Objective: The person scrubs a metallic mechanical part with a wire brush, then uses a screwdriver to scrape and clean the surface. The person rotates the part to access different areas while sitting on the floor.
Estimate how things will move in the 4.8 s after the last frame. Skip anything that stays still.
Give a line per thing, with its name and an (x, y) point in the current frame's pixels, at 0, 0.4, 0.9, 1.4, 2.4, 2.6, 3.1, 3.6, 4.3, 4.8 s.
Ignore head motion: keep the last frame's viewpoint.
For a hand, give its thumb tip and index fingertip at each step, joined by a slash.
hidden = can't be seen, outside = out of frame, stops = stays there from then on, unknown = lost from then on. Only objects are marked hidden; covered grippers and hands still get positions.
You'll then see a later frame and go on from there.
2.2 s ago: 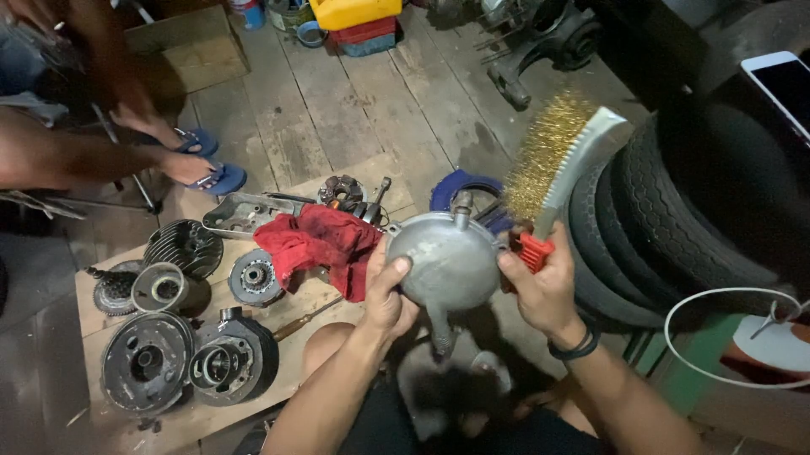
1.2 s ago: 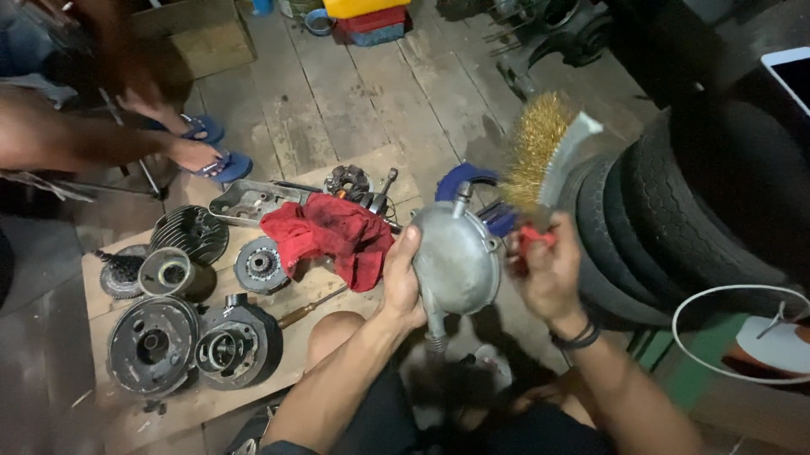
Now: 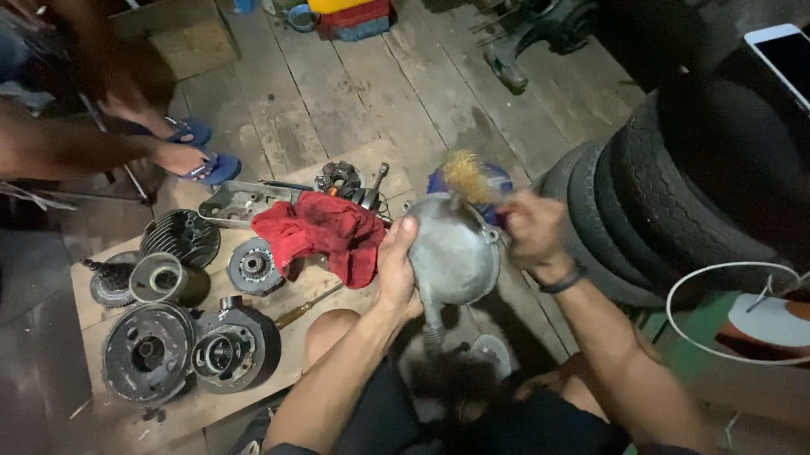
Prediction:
round silver metal engine cover: (451, 253) (439, 242) (436, 243) (426, 237) (372, 197) (352, 199) (360, 197) (354, 197) stops
brass wire brush with red handle: (483, 196) (492, 186) (480, 198) (476, 194) (451, 245) (483, 214) (462, 238) (455, 240) (471, 230) (469, 232)
left hand: (416, 213)/(424, 215) (405, 204)/(408, 209) (398, 220)/(396, 224) (388, 207)/(391, 215) (311, 190)/(342, 193) (292, 185)/(333, 193) (300, 188)/(336, 186) (296, 195)/(325, 192) (292, 197)/(316, 192) (291, 199)/(316, 190)
right hand: (509, 212)/(499, 214) (519, 208)/(514, 219) (503, 218)/(500, 228) (505, 211)/(502, 228) (471, 253)/(477, 254) (505, 238)/(506, 237) (493, 243)/(494, 246) (486, 246)/(506, 248) (499, 241)/(516, 250) (500, 242)/(523, 250)

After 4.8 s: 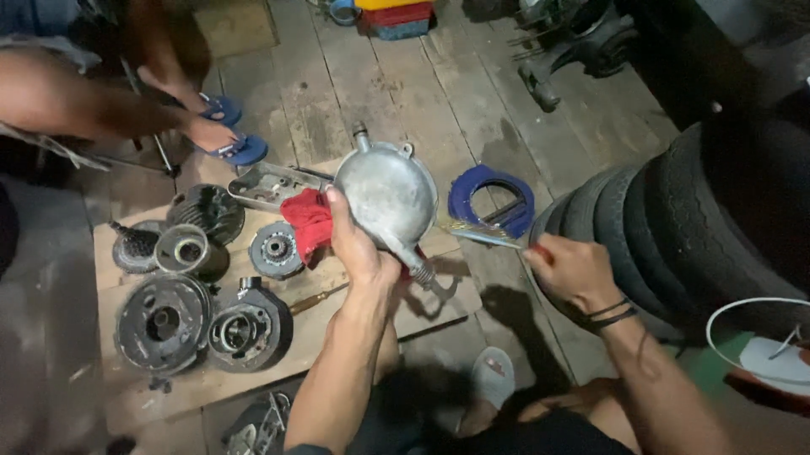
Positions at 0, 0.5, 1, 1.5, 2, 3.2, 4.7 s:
round silver metal engine cover: (386, 193) (390, 198) (413, 201) (440, 213) (438, 215) (455, 222) (459, 231)
brass wire brush with red handle: (494, 238) (510, 219) (497, 203) (536, 181) (529, 178) (514, 198) (495, 195)
left hand: (331, 187)/(353, 180) (336, 191)/(353, 200) (385, 192)/(376, 203) (430, 210)/(404, 212) (431, 210)/(403, 209) (466, 239)/(432, 229) (472, 245)/(439, 237)
right hand: (525, 251)/(547, 260) (539, 243)/(546, 259) (523, 232)/(520, 259) (549, 211)/(537, 240) (548, 214)/(534, 238) (542, 223)/(554, 232) (509, 252)/(515, 243)

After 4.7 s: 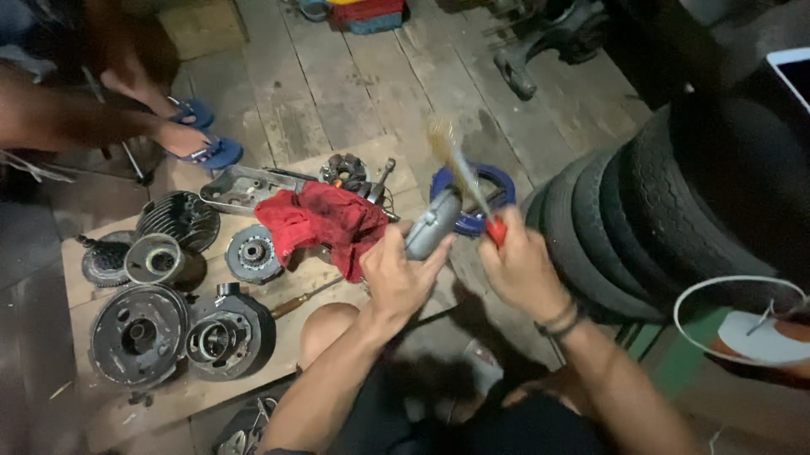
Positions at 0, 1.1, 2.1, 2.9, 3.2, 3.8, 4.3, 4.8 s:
round silver metal engine cover: (433, 225) (454, 235) (427, 221) (451, 248) (427, 216) (430, 224) (436, 233) (429, 219)
brass wire brush with red handle: (471, 187) (569, 153) (512, 256) (501, 219) (500, 236) (484, 210) (477, 183) (490, 175)
left hand: (447, 239)/(413, 232) (465, 260)/(449, 281) (443, 244)/(409, 230) (473, 275)/(455, 263) (440, 240)/(413, 229) (443, 247)/(417, 235) (457, 257)/(439, 246) (442, 244)/(415, 233)
right hand: (486, 244)/(492, 235) (511, 210)/(531, 203) (532, 323)/(543, 289) (524, 276)/(522, 249) (527, 307)/(524, 275) (512, 269)/(504, 241) (506, 244)/(499, 215) (519, 240)/(513, 208)

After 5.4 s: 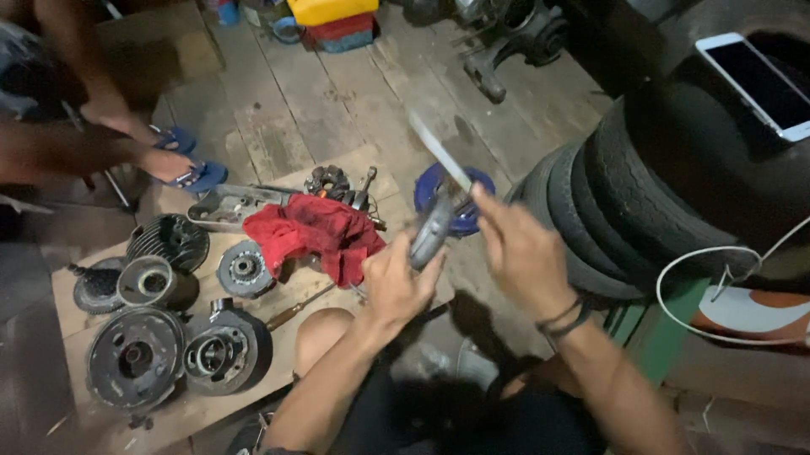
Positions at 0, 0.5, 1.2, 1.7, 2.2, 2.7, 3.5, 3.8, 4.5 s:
round silver metal engine cover: (430, 230) (422, 225) (419, 228) (411, 234) (420, 241) (437, 234) (385, 226) (382, 232) (391, 224)
brass wire brush with red handle: (453, 168) (548, 107) (499, 144) (528, 186) (514, 193) (486, 186) (549, 153) (548, 153) (539, 162)
left hand: (444, 253)/(421, 242) (433, 243)/(407, 235) (388, 226)/(377, 211) (372, 219)/(381, 195) (392, 213)/(418, 206) (437, 233)/(417, 196) (357, 236)/(415, 202) (343, 246)/(394, 196) (333, 215)/(399, 197)
right hand: (486, 223)/(475, 196) (536, 171)/(559, 148) (491, 183)/(492, 180) (462, 254)/(478, 231) (451, 263)/(470, 234) (448, 248)/(467, 229) (522, 195)/(521, 189) (520, 198)/(527, 196) (515, 203)/(521, 204)

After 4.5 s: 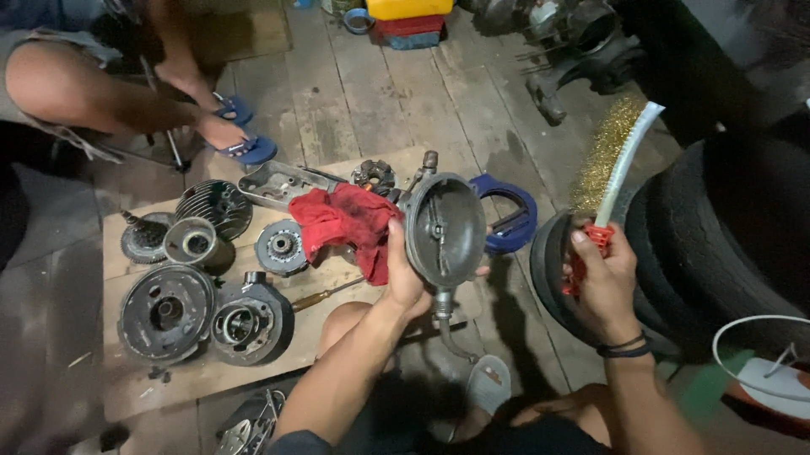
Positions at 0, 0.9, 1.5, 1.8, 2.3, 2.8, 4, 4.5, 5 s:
round silver metal engine cover: (444, 231) (400, 219) (409, 222) (417, 221) (313, 219) (227, 251) (237, 245) (254, 243) (290, 233)
brass wire brush with red handle: (609, 196) (591, 202) (521, 223) (507, 228) (449, 206) (424, 220) (412, 235) stops
long screwdriver with amber handle: (329, 292) (329, 292) (329, 292) (329, 292) (329, 292) hidden hidden (339, 296) (355, 305)
left hand: (390, 213)/(455, 205) (360, 212)/(389, 196) (375, 213)/(409, 203) (382, 198)/(411, 201) (261, 214)/(311, 197) (161, 251)/(210, 220) (175, 250)/(229, 218) (195, 241)/(252, 217) (232, 220)/(294, 203)
right hand: (573, 233)/(579, 235) (559, 240)/(564, 232) (495, 275)/(503, 261) (489, 283)/(495, 268) (459, 237)/(469, 212) (436, 250)/(445, 234) (371, 283)/(376, 276) (388, 290)/(393, 287) (404, 319)/(413, 314)

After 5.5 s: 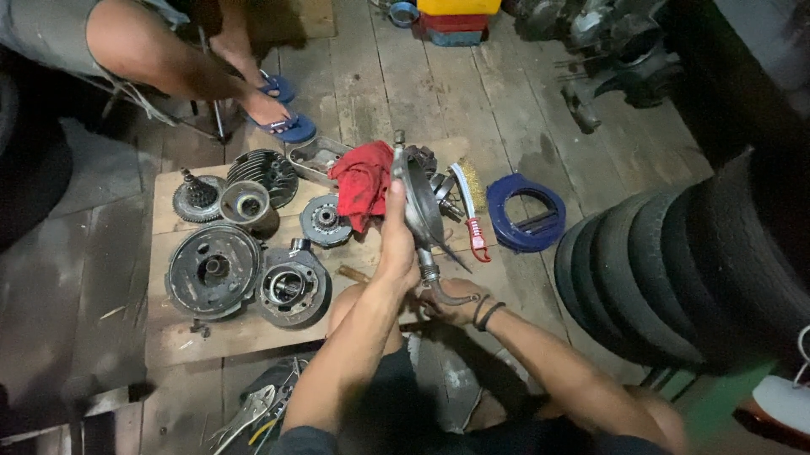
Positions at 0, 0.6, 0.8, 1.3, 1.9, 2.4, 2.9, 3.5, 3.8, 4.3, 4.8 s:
round silver metal engine cover: (419, 202) (459, 209) (493, 225) (525, 244) (466, 210) (454, 209) (455, 206) (458, 207) (458, 209) (455, 211) (452, 204)
long screwdriver with amber handle: (370, 278) (590, 154) (685, 200) (757, 184) (661, 178) (616, 290) (565, 319) (556, 321) (559, 320) (551, 325) (551, 323)
left hand: (408, 178)/(402, 179) (471, 208)/(442, 167) (503, 236)/(478, 181) (515, 244)/(516, 196) (455, 186)/(471, 201) (445, 192)/(423, 185) (446, 189)/(424, 181) (456, 194)/(429, 184) (455, 194)/(425, 183) (446, 201)/(422, 190) (450, 190)/(422, 181)
right hand: (428, 308)/(437, 303) (567, 218)/(577, 225) (588, 202)/(581, 221) (596, 195)/(581, 199) (544, 204)/(541, 207) (507, 236)/(501, 232) (487, 244)/(490, 241) (485, 240)/(495, 245) (484, 237)/(496, 245) (486, 243)/(498, 252) (481, 244)/(497, 255)

